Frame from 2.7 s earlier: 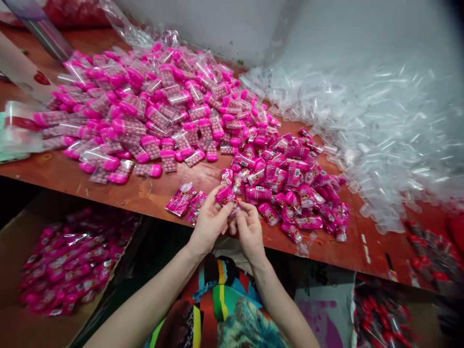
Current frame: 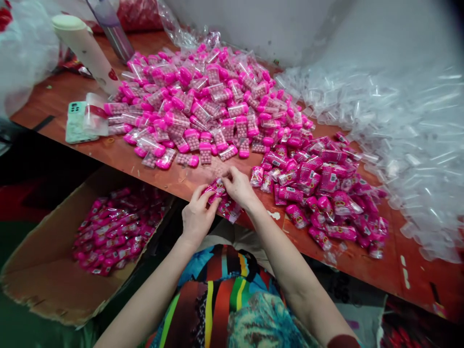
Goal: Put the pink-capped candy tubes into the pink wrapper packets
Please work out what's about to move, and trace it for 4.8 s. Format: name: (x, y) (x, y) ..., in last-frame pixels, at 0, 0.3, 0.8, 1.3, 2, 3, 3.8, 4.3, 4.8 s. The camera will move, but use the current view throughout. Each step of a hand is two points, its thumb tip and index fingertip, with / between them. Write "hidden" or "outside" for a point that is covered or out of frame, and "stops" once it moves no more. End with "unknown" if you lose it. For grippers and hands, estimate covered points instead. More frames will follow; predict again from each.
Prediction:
pink wrapper packet: (220, 187) (221, 181) (232, 188) (248, 202) (248, 197) (214, 175) (230, 185) (243, 191) (250, 201)
pink-capped candy tube: (244, 148) (244, 148) (244, 148) (244, 148) (244, 148) (242, 150) (249, 203) (255, 208) (265, 213)
left hand: (218, 199)/(216, 192) (218, 201)/(215, 194) (233, 195)/(234, 192) (246, 212)/(249, 212) (249, 199)/(244, 211) (217, 176)/(209, 184) (230, 182)/(227, 196) (243, 190)/(238, 206) (250, 199)/(243, 208)
right hand: (223, 178)/(221, 179) (232, 172)/(225, 167) (244, 185)/(244, 177) (253, 212)/(250, 213) (251, 202)/(251, 215) (246, 151)/(239, 146) (249, 205)/(243, 208) (266, 209)/(250, 213) (273, 223)/(269, 208)

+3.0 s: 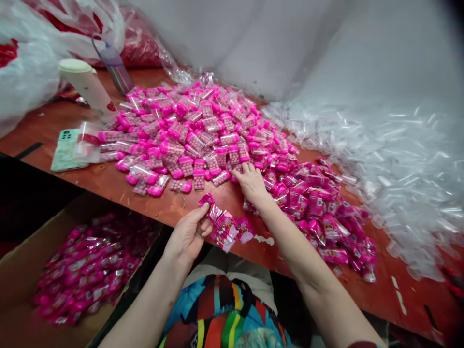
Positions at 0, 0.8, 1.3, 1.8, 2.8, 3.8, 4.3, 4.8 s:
pink wrapper packet: (210, 205) (225, 216) (239, 221) (246, 231) (271, 263) (259, 224) (255, 221) (249, 222)
pink-capped candy tube: (236, 175) (245, 233) (252, 239) (263, 244) (290, 286) (267, 242) (264, 243) (259, 239)
left hand: (213, 207)/(205, 215) (226, 213)/(223, 227) (238, 221)/(234, 237) (246, 230)/(239, 239) (272, 268)/(262, 272) (268, 236)/(263, 248) (264, 233)/(259, 248) (263, 235)/(252, 247)
right hand: (240, 177)/(233, 172) (245, 236)/(239, 238) (261, 238)/(246, 243) (270, 254)/(265, 237) (282, 295)/(295, 279) (266, 253)/(269, 230) (262, 251)/(267, 227) (258, 249)/(259, 228)

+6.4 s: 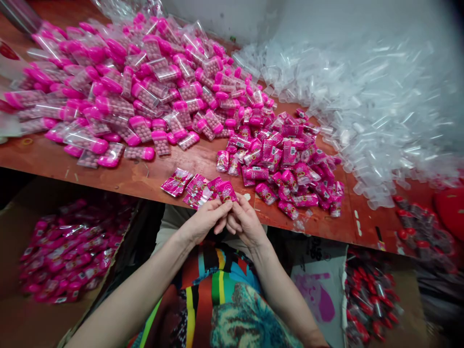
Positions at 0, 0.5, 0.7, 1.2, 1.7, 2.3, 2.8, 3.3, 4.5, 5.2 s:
pink wrapper packet: hidden hidden hidden (217, 186) (220, 185) (225, 180) (227, 194) (222, 178) (187, 149) (203, 159)
pink-capped candy tube: hidden hidden hidden hidden hidden hidden hidden hidden (212, 120) (227, 169)
left hand: (234, 203)/(229, 219) (230, 198)/(222, 186) (224, 196)/(217, 182) (211, 194)/(211, 191) (222, 191)/(217, 185) (216, 192)/(206, 176) (229, 193)/(225, 183) (221, 182)/(219, 186) (185, 149)/(183, 156) (199, 158)/(193, 164)
right hand: (233, 204)/(229, 196) (229, 207)/(225, 202) (240, 198)/(236, 192) (223, 191)/(226, 191) (226, 192)/(231, 188) (236, 183)/(237, 174) (244, 182)/(244, 172) (228, 183)/(226, 183) (211, 122)/(212, 113) (229, 182)/(229, 171)

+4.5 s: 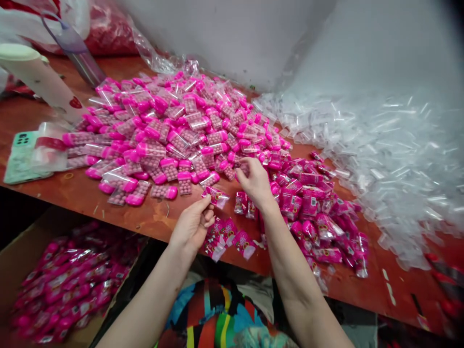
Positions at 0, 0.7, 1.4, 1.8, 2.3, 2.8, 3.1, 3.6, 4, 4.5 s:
pink wrapper packet: (215, 197) (229, 207) (239, 212) (246, 213) (246, 213) (246, 216) (242, 217) (251, 230) (317, 198) hidden
pink-capped candy tube: (240, 168) (254, 222) (251, 230) (253, 230) (252, 231) (254, 235) (250, 235) hidden hidden hidden
left hand: (214, 198)/(210, 204) (225, 206)/(220, 212) (247, 217)/(244, 233) (252, 224)/(258, 236) (256, 228)/(252, 236) (254, 230)/(252, 240) (251, 227)/(250, 237) (258, 240)/(257, 260) (237, 226)/(242, 227) (246, 244)/(242, 247)
right hand: (239, 171)/(239, 162) (256, 236)/(255, 225) (250, 250)/(248, 239) (253, 250)/(249, 243) (251, 244)/(256, 237) (252, 245)/(260, 241) (247, 249)/(254, 242) (250, 249)/(256, 231) (304, 213)/(324, 199) (256, 246)/(254, 248)

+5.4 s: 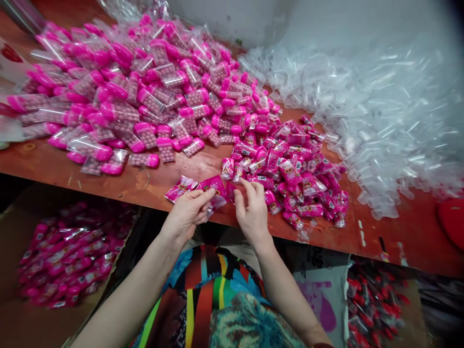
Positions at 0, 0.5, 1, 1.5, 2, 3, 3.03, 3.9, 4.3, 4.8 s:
pink wrapper packet: (213, 188) (214, 173) (173, 158) (171, 166) (197, 169) (220, 173) (221, 173) (227, 174) stops
pink-capped candy tube: (193, 147) (193, 147) (190, 145) (205, 157) (217, 171) (238, 194) stops
left hand: (217, 190)/(208, 204) (221, 177)/(213, 189) (183, 161)/(174, 175) (177, 160)/(173, 169) (204, 172)/(200, 177) (223, 172)/(218, 180) (224, 172)/(219, 180) (233, 177)/(229, 188) (237, 183)/(232, 197) (237, 185)/(232, 197)
right hand: (235, 193)/(236, 181) (221, 181)/(219, 173) (192, 150)/(199, 145) (199, 163)/(196, 150) (213, 179)/(218, 169) (240, 197)/(249, 182) (239, 197)/(248, 183) (236, 200)/(246, 185) (236, 202)/(244, 186) (238, 200)/(241, 186)

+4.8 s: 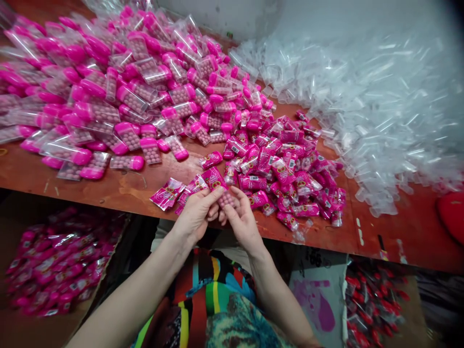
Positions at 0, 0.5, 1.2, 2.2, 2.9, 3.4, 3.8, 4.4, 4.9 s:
pink wrapper packet: (214, 180) (218, 192) (222, 192) hidden hidden hidden hidden hidden hidden
pink wrapper packet: hidden hidden hidden (207, 196) (200, 180) (144, 172) (152, 181) (179, 175) (188, 177)
pink-capped candy tube: (178, 149) (178, 149) (178, 149) (178, 149) (178, 149) (168, 148) (182, 155) (213, 185) (214, 190)
left hand: (225, 189)/(221, 201) (227, 195)/(222, 207) (232, 198)/(225, 210) (208, 198)/(204, 200) (206, 184)/(198, 200) (143, 173)/(134, 185) (144, 172)/(133, 181) (180, 175)/(172, 187) (189, 178)/(183, 187)
right hand: (227, 204)/(231, 189) (225, 209)/(230, 195) (226, 208)/(231, 199) (218, 199)/(218, 203) (210, 186)/(210, 176) (177, 153)/(162, 146) (182, 165)/(175, 150) (219, 188)/(207, 182) (212, 201)/(216, 180)

